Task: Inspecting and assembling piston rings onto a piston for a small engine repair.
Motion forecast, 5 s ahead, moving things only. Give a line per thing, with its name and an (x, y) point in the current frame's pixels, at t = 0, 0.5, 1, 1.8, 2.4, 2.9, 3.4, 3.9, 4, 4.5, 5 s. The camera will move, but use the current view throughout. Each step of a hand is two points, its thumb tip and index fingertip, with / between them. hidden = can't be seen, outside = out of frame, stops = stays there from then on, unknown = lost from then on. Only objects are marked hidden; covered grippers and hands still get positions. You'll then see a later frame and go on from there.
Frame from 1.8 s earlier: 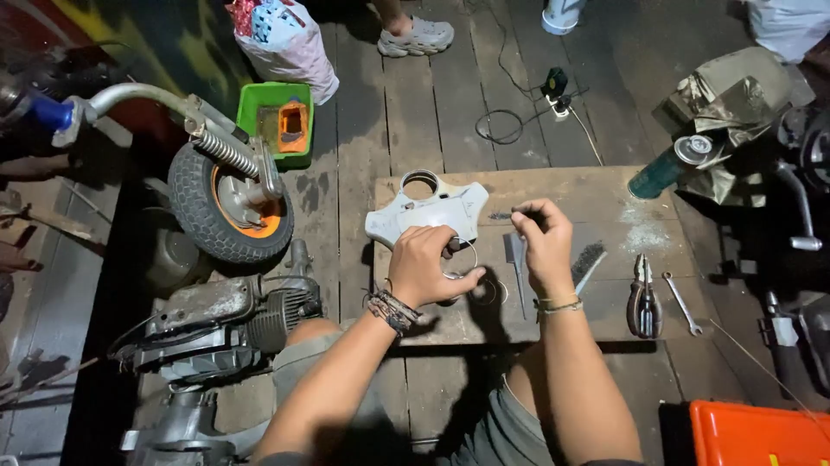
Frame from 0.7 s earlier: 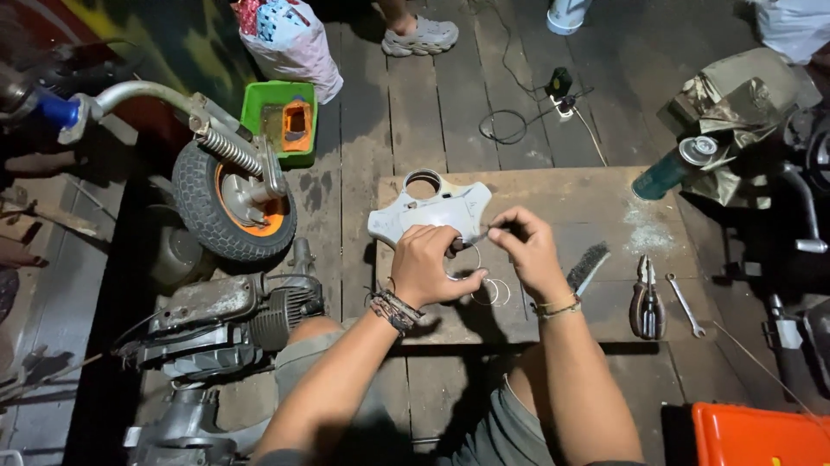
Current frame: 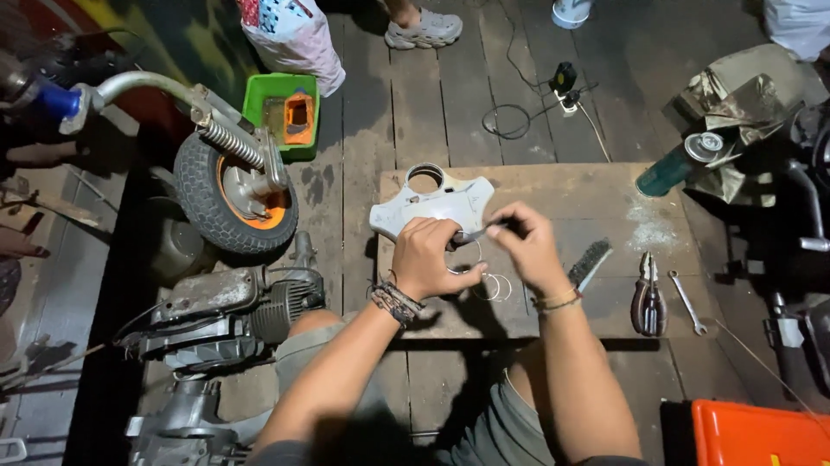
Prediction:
small dark metal file: (488, 230) (512, 211) (501, 218) (506, 210) (506, 211) (497, 205) (480, 220) (501, 215) (515, 198) (500, 212) (499, 226)
thin metal piston ring: (460, 254) (455, 251) (456, 250) (462, 227) (459, 226) (442, 227) (450, 231) (452, 237) (452, 235) (464, 230) (461, 247)
left hand: (485, 263)/(458, 239) (481, 262)/(454, 235) (483, 261)/(453, 232) (482, 252)/(460, 198) (488, 252)/(455, 201) (472, 239)/(444, 208) (476, 244)/(447, 215) (481, 249)/(449, 221) (482, 248)/(450, 215) (490, 254)/(459, 207) (486, 267)/(459, 235)
right hand: (490, 232)/(492, 222) (517, 213)/(522, 204) (506, 217)/(510, 211) (487, 222)/(487, 231) (485, 220)/(481, 229) (499, 220)/(482, 216) (491, 224)/(483, 240) (497, 216)/(495, 219) (522, 202)/(512, 213) (484, 222)/(482, 231) (510, 226)/(491, 251)

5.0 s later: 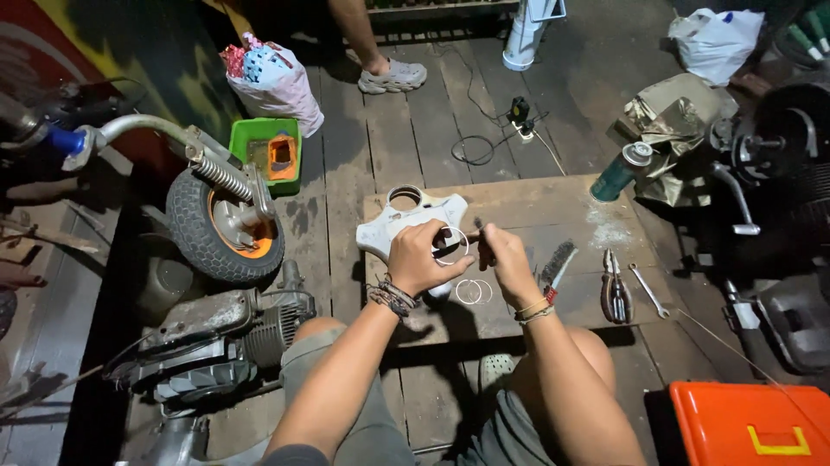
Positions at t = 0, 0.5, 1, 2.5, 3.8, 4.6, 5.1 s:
small dark metal file: (480, 227) (473, 249) (486, 287) (499, 237) (483, 245) (507, 230) (487, 258)
thin metal piston ring: (449, 246) (447, 268) (449, 287) (456, 257) stops
left hand: (472, 261)/(446, 235) (469, 282)/(443, 254) (471, 307)/(444, 275) (479, 276)/(455, 242) (486, 272)/(458, 240) (486, 269)/(457, 234) (480, 272)/(455, 239)
right hand: (489, 225)/(475, 249) (480, 250)/(481, 262) (499, 282)/(507, 308) (508, 235)/(514, 251) (493, 248)/(496, 250) (522, 229)/(521, 242) (496, 254)/(499, 269)

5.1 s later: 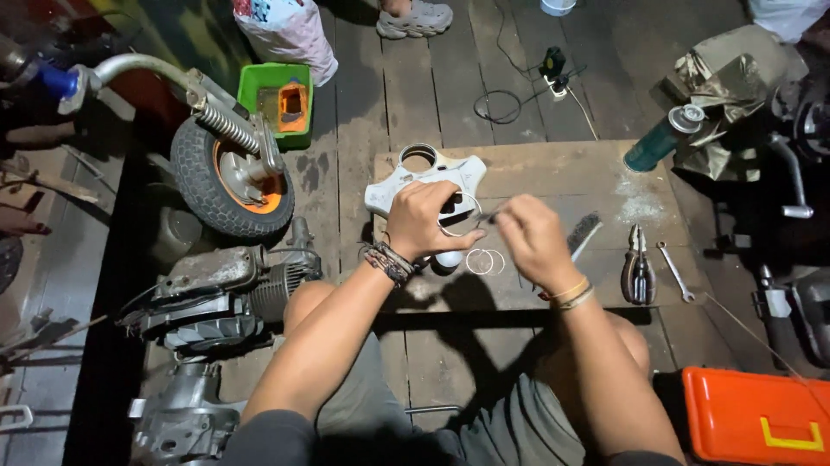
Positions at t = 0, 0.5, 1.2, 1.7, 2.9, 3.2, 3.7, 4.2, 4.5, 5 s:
small dark metal file: (490, 217) (512, 193) (518, 184) (510, 204) (506, 207) (506, 206) (495, 216) (515, 192) (519, 190) (499, 217)
thin metal piston ring: (459, 215) (463, 216) (468, 218) (479, 211) (471, 214) (466, 216) (464, 225) stops
left hand: (481, 232)/(457, 195) (489, 235)/(461, 196) (490, 243)/(470, 199) (494, 241)/(477, 185) (493, 237)/(478, 185) (485, 238)/(469, 197) (489, 241)/(471, 205) stops
right hand: (501, 213)/(502, 230) (521, 194)/(531, 211) (532, 185)/(531, 202) (495, 215)/(495, 223) (488, 217)/(488, 222) (525, 200)/(505, 208) (504, 208)/(510, 228) (527, 191)/(525, 206) (532, 187)/(530, 203) (504, 213)/(507, 231)

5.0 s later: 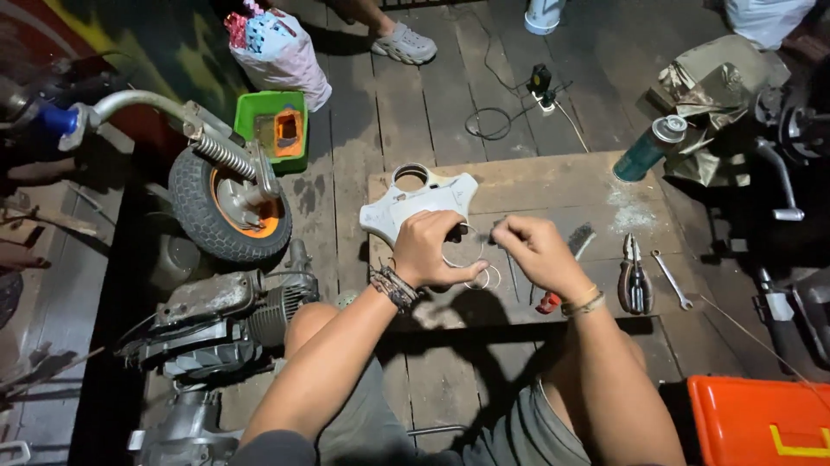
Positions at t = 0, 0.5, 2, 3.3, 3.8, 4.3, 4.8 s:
small dark metal file: (493, 236) (513, 211) (509, 229) (497, 261) stops
thin metal piston ring: (462, 245) (463, 244) (418, 216) hidden hidden hidden hidden
left hand: (485, 264)/(464, 228) (488, 265)/(464, 226) (441, 220)/(414, 219) (467, 244)/(461, 210) (488, 219)/(488, 195) (440, 183)/(475, 188) (429, 173)/(470, 181)
right hand: (497, 232)/(501, 249) (522, 206)/(526, 225) (511, 245)/(518, 237) (498, 290)/(506, 271) (496, 277)/(499, 266) (508, 282)/(503, 276) (505, 282)/(509, 275)

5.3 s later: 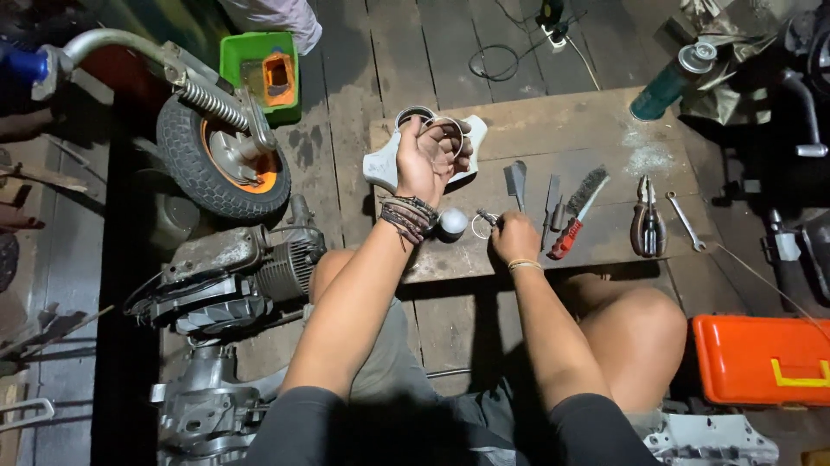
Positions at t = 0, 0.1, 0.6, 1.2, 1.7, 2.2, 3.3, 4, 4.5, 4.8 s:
small dark metal file: (488, 217) (487, 218) (532, 131) (525, 151) (536, 149) (541, 152) (528, 157) (532, 151) (520, 172) (517, 169)
thin metal piston ring: (441, 140) (441, 140) (451, 146) (482, 184) (488, 169) (492, 174) (469, 171) (466, 169) (475, 176) (478, 183)
left hand: (408, 113)/(462, 125) (414, 113)/(464, 121) (427, 114)/(467, 126) (461, 140)/(492, 170) (493, 196)/(490, 156) (510, 211)/(488, 147) (493, 190)/(461, 155) (490, 189)/(458, 154) (497, 201)/(471, 159) (498, 203)/(471, 162)
right hand: (496, 230)/(503, 223) (496, 229)/(504, 224) (535, 148)/(537, 146) (504, 166)/(506, 165) (517, 162)/(515, 169) (519, 167)/(519, 173) (544, 158)/(544, 172) (549, 151)/(551, 160) (532, 170)/(532, 172) (518, 172)/(522, 171)

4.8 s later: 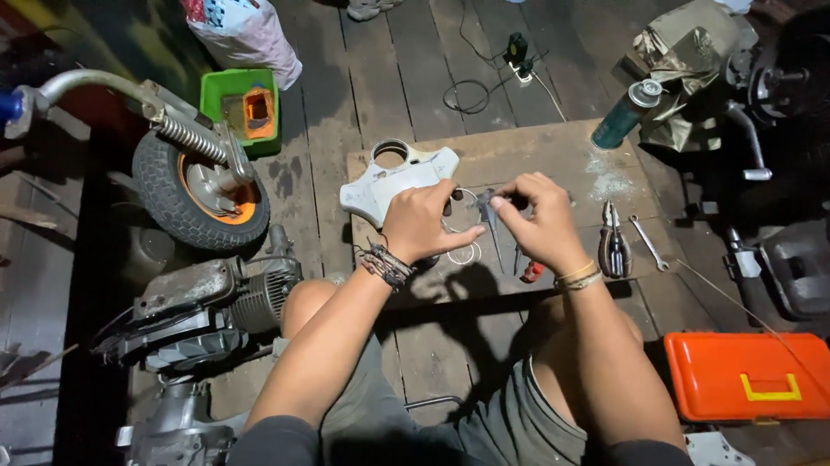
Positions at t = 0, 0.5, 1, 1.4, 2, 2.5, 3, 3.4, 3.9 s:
small dark metal file: (495, 198) (489, 208) (514, 179) (515, 186) (496, 197) (518, 183) (487, 211) (485, 211) (503, 191)
left hand: (478, 230)/(452, 191) (481, 225)/(452, 190) (474, 214)/(439, 182) (477, 230)/(451, 193) (486, 244)/(462, 200) (488, 228)/(465, 165) (480, 235)/(458, 195) stops
right hand: (497, 200)/(500, 200) (501, 206)/(501, 203) (529, 183)/(531, 179) (527, 188)/(524, 185) (492, 209)/(489, 204) (496, 193)/(495, 194) (499, 205)/(486, 217) (498, 207)/(495, 220) (516, 194)/(517, 200)

